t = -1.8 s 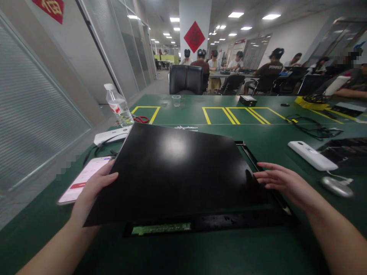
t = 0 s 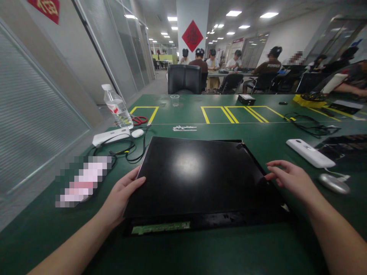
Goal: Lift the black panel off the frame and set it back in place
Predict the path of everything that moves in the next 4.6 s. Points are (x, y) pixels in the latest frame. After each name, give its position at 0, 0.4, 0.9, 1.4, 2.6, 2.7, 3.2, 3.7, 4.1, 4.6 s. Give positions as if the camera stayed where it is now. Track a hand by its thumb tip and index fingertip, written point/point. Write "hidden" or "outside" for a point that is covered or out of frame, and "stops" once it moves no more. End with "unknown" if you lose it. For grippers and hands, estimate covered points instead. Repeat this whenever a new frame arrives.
left hand: (151, 178)/(150, 162) (153, 178)/(152, 163) (155, 180)/(155, 165) (156, 180)/(156, 165) (150, 177)/(149, 162) (150, 178)/(149, 162) (153, 178)/(151, 163) (149, 174)/(149, 162) (148, 177)/(150, 168) (150, 181)/(152, 171)
right hand: (267, 167)/(266, 166) (265, 168)/(265, 169) (263, 171)/(263, 173) stops

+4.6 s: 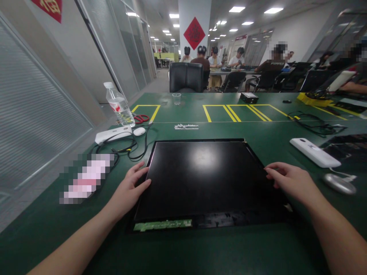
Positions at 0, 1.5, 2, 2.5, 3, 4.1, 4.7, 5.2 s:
left hand: (151, 178)/(154, 169) (154, 192)/(157, 175) (144, 213)/(158, 206) (142, 214)/(158, 211) (143, 215)/(158, 214) (144, 213)/(158, 214) (148, 196)/(152, 195) (147, 184)/(139, 190)

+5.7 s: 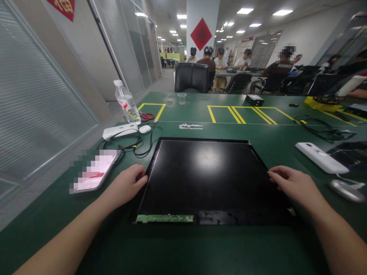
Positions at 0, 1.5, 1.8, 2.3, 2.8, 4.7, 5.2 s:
black flat display panel: (208, 173) (205, 172) (204, 171) (204, 171) (203, 170) (224, 163) (282, 150)
left hand: (148, 177)/(143, 181) (155, 172)/(148, 156) (156, 170)/(153, 159) (155, 166)/(156, 158) (148, 176)/(154, 157) (137, 166)/(147, 149) (152, 171)/(164, 166)
right hand: (268, 172)/(267, 174) (268, 172)/(267, 175) (268, 172)/(267, 175) (268, 172)/(267, 175) (269, 173)/(267, 175) (310, 174)/(304, 162) (336, 165)/(344, 163)

